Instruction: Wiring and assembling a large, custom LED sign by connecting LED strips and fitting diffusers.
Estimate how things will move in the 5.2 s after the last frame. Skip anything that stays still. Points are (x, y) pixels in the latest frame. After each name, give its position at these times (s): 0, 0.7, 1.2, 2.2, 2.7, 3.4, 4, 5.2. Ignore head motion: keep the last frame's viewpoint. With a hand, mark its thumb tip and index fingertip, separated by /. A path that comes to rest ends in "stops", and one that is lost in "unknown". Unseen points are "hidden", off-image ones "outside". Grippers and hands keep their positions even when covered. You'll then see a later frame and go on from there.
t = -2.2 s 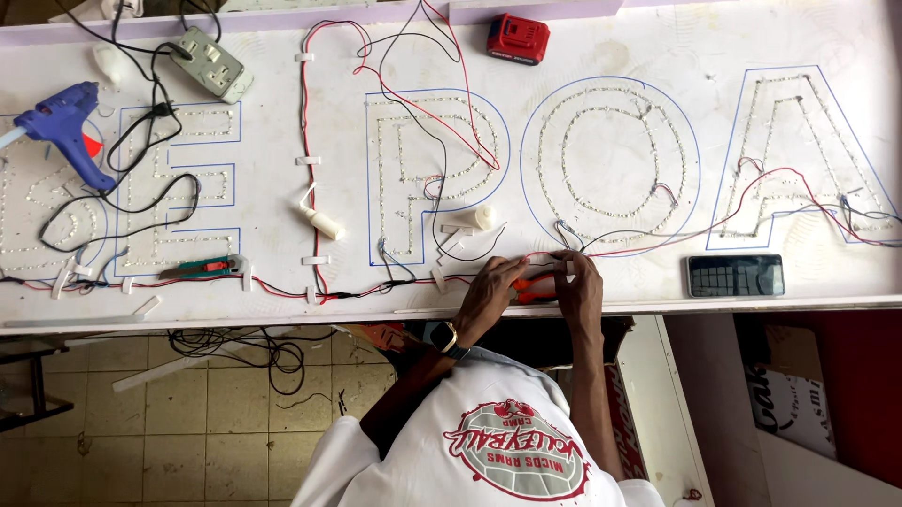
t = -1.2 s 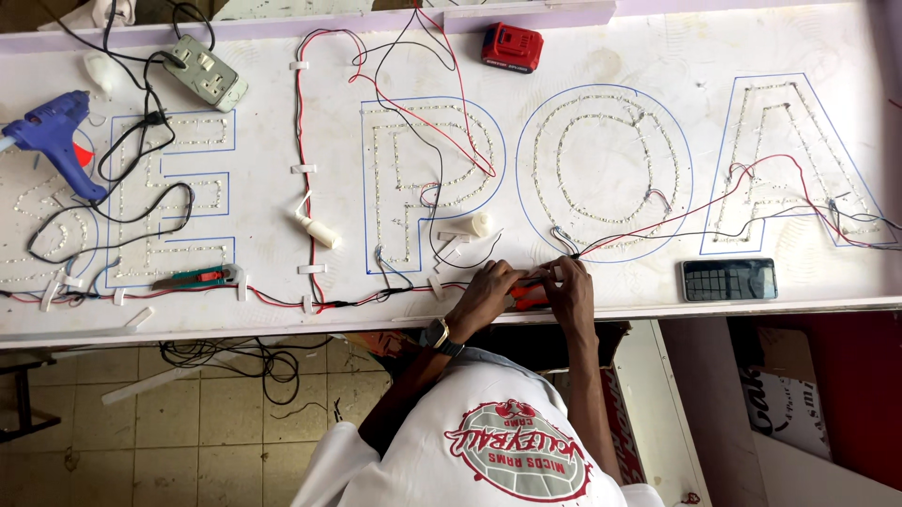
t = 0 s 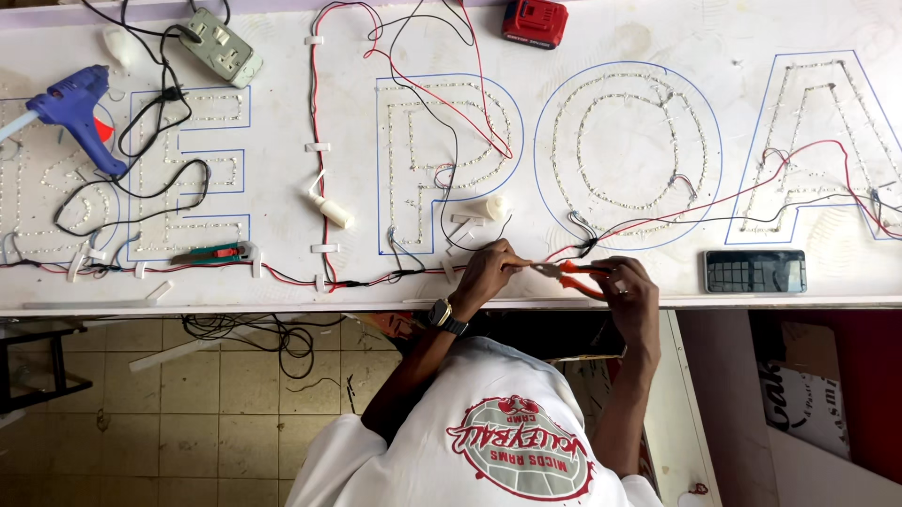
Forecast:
orange-handled pliers: (571, 273) (518, 215) (520, 198) (514, 186) stops
left hand: (522, 267)/(529, 266) (525, 271)/(530, 270) (528, 271)/(529, 273) (522, 271)/(528, 272) (521, 274)/(525, 275) (544, 275)/(558, 260) (569, 270)/(560, 259) (540, 267)/(546, 267)
right hand: (588, 276)/(607, 294) (541, 229)/(557, 241) (509, 228)/(540, 239) (540, 266)/(558, 265) (545, 267)/(558, 267) (596, 249)/(598, 246) (596, 253)/(599, 253) (570, 258)/(573, 259)

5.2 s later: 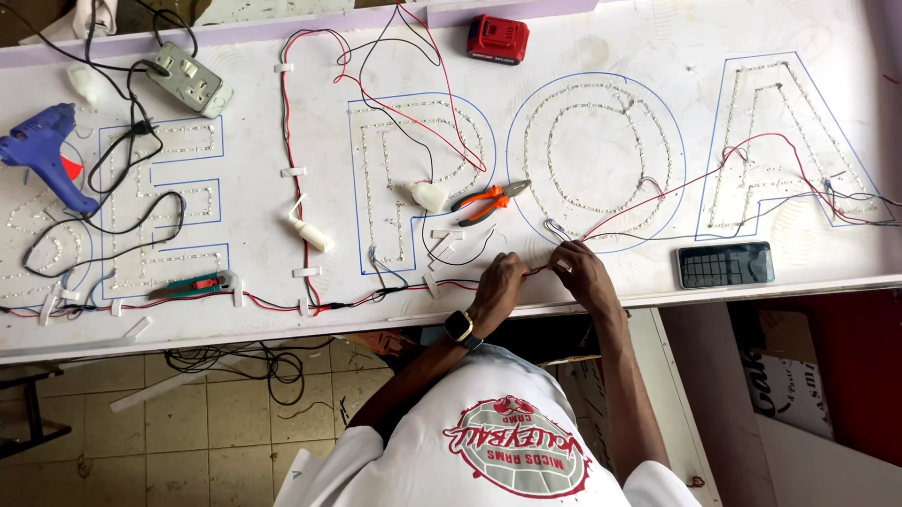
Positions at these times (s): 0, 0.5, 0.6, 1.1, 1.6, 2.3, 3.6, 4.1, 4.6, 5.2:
white glue bottle: (427, 196) (427, 196) (427, 196) (427, 196) (427, 196) (427, 196) (427, 196) (427, 196) (400, 194) (535, 236)
left hand: (521, 277)/(526, 276) (522, 271)/(524, 274) (520, 269)/(523, 273) (530, 270)/(537, 271) (529, 269)/(537, 270) (535, 268)/(537, 265) (530, 268)/(531, 264) (520, 260)/(520, 256) (521, 268)/(520, 265) (532, 268)/(529, 268)
right hand: (549, 267)/(552, 267) (552, 265)/(555, 267) (553, 266)/(558, 266) (550, 265)/(558, 268) (551, 265)/(556, 265) (547, 264)/(547, 267) (525, 239)/(540, 218) (443, 268)/(437, 264) (423, 206)/(421, 181) (543, 235)/(553, 230)

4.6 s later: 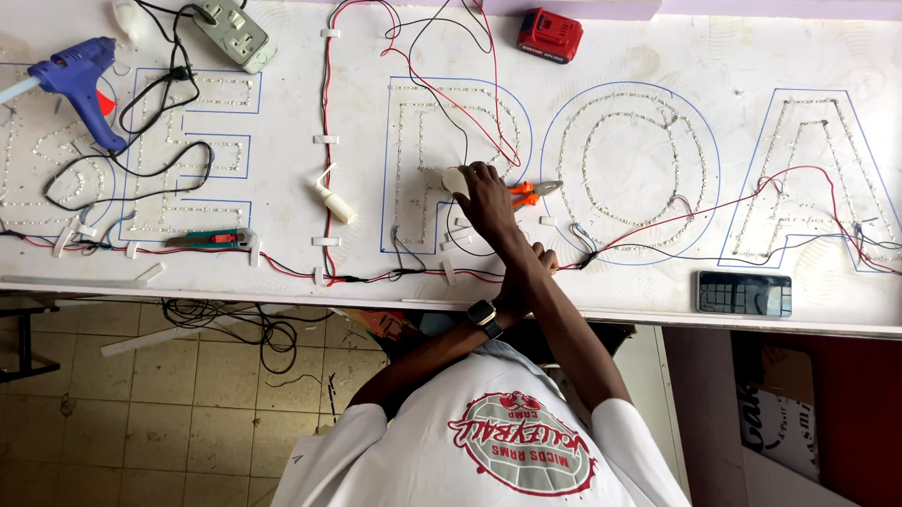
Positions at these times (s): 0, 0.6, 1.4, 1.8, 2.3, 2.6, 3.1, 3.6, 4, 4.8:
white glue bottle: (457, 180) (581, 247) (598, 271) (596, 271) (595, 269) (591, 269) (609, 274) (604, 272) (614, 272) (564, 211)
right hand: (455, 197)/(457, 172) (573, 242)/(583, 239) (585, 263)/(598, 267) (583, 263)/(597, 268) (580, 262)/(594, 274) (576, 261)/(596, 274) (600, 263)/(608, 278) (594, 263)/(606, 279) (614, 262)/(614, 272) (555, 223)/(569, 198)

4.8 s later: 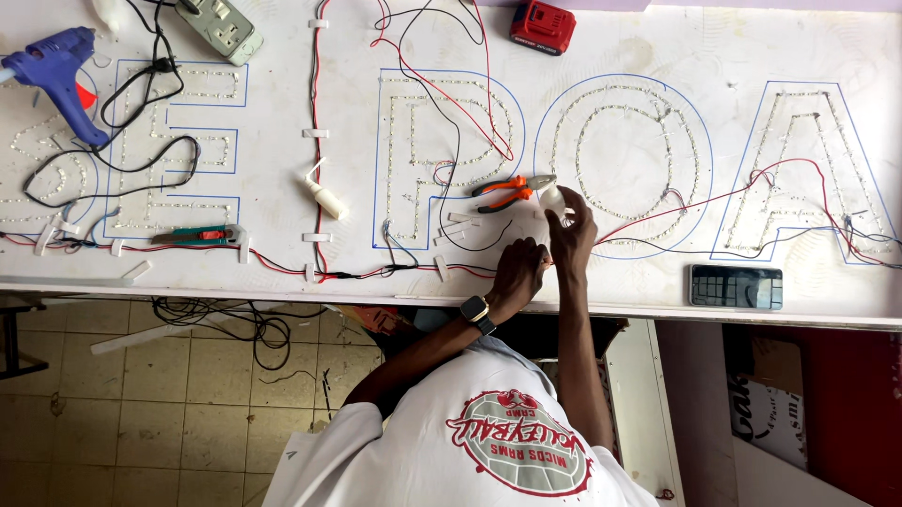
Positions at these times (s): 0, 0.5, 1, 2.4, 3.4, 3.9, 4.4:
small white plastic strip: (464, 217) (464, 217) (465, 219) (555, 258) stops
right hand: (545, 213)/(559, 188) (496, 219)/(498, 207) (466, 237)/(465, 224) (561, 266)/(558, 256) (564, 271)/(557, 259) (560, 268)/(556, 259) (561, 269)/(568, 268)

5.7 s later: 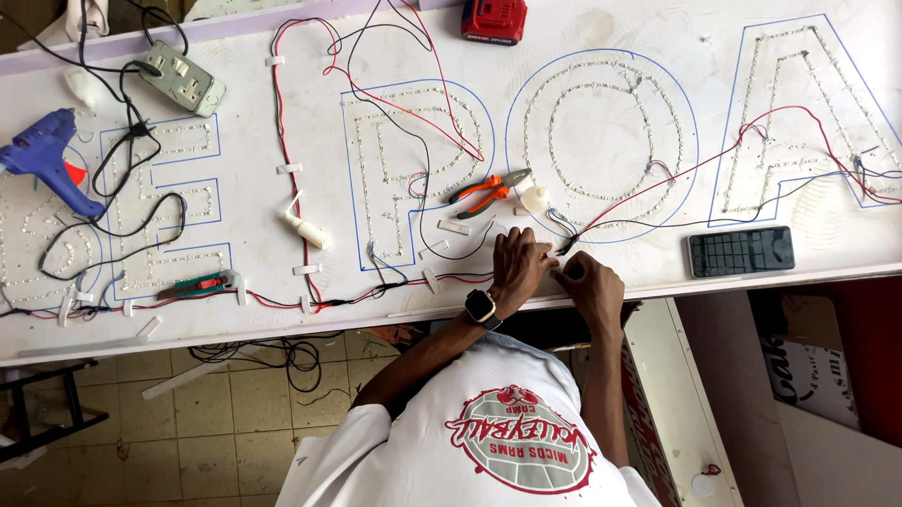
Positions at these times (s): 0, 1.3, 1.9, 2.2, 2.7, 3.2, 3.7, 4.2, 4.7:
white glue bottle: (534, 200) (534, 200) (534, 200) (534, 200) (536, 199) (601, 258) (579, 267) stops
left hand: (554, 262)/(549, 249) (556, 267)/(548, 250) (556, 266)/(547, 251) (556, 255)/(547, 252) (564, 278)/(545, 254) (556, 260)/(550, 253) (546, 260)/(549, 251) stops
right hand: (551, 273)/(568, 276) (549, 276)/(566, 275) (548, 279)/(565, 279) (554, 275)/(569, 275) (529, 217)/(546, 189) (595, 259)/(607, 252) (569, 265)/(583, 264) stops

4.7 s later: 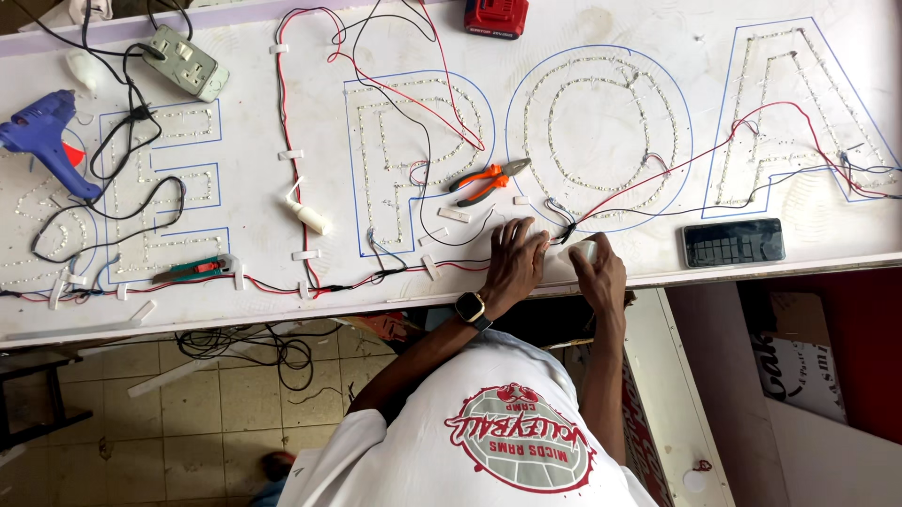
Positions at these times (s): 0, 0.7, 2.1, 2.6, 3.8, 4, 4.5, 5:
white glue bottle: (579, 252) (572, 239) (587, 232) (586, 233) (594, 239) (597, 241) stops
left hand: (547, 242)/(546, 234) (538, 241)/(540, 226) (562, 258)/(547, 241) (559, 258)/(546, 246) (556, 254)/(547, 245) stops
right hand: (568, 250)/(579, 249) (561, 234)/(574, 235) (592, 224)/(597, 224) (590, 224)/(594, 224) (583, 245)/(607, 229) (585, 245)/(604, 228) (585, 252)/(601, 232) (584, 257)/(618, 222)

